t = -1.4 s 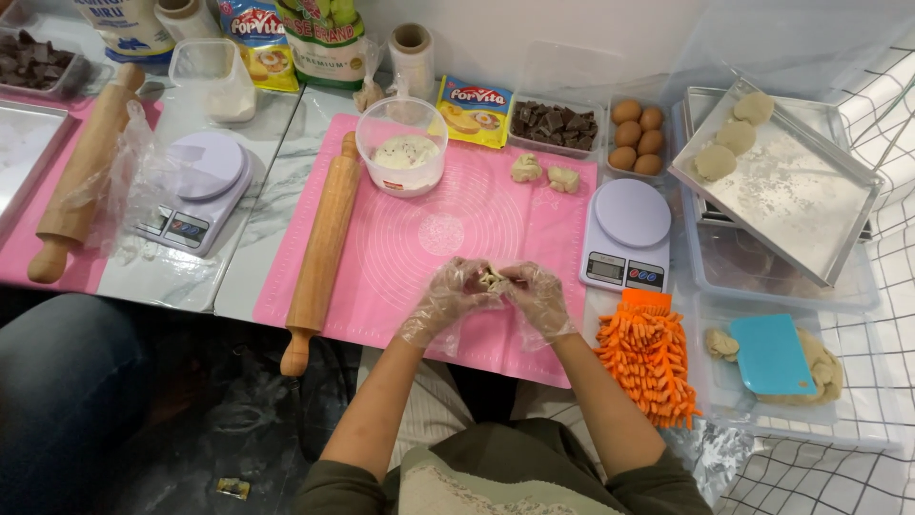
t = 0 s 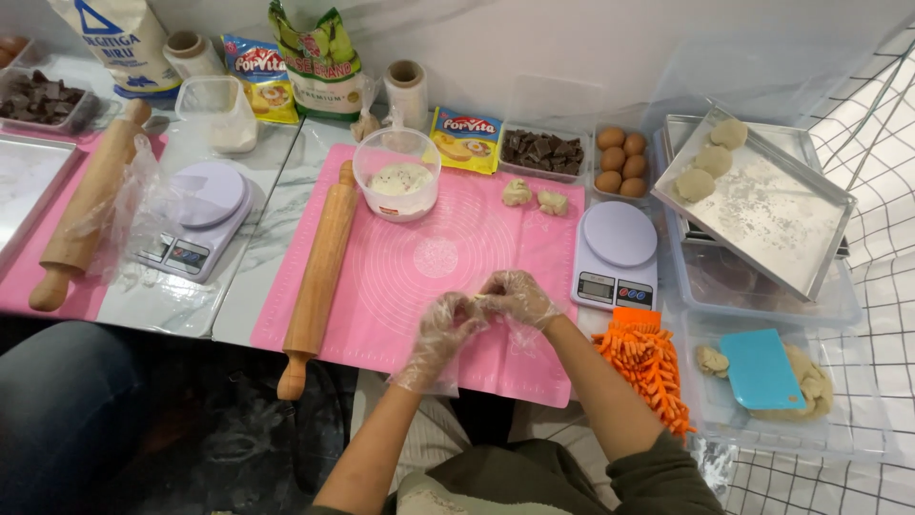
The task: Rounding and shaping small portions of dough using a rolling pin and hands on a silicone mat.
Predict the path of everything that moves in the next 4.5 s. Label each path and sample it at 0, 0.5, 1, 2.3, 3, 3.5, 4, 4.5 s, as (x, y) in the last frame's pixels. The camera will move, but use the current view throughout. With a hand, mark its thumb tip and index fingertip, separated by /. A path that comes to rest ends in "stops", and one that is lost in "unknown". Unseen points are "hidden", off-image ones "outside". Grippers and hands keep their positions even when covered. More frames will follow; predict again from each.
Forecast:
small pale dough ball: (478, 299) (475, 298) (475, 299) (475, 302) (495, 285) (484, 291) stops
left hand: (482, 317)/(472, 305) (476, 300)/(474, 298) (472, 306)/(472, 280) (471, 317)/(467, 306) (429, 307)/(435, 299) (432, 310)/(437, 289) (486, 329)/(481, 292) (457, 319)/(468, 292)
right hand: (479, 304)/(478, 295) (475, 305)/(475, 296) (490, 293)/(482, 287) (483, 299)/(477, 293) (503, 274)/(497, 270) (486, 283)/(487, 275) (493, 284)/(486, 268) (551, 275)/(517, 265)

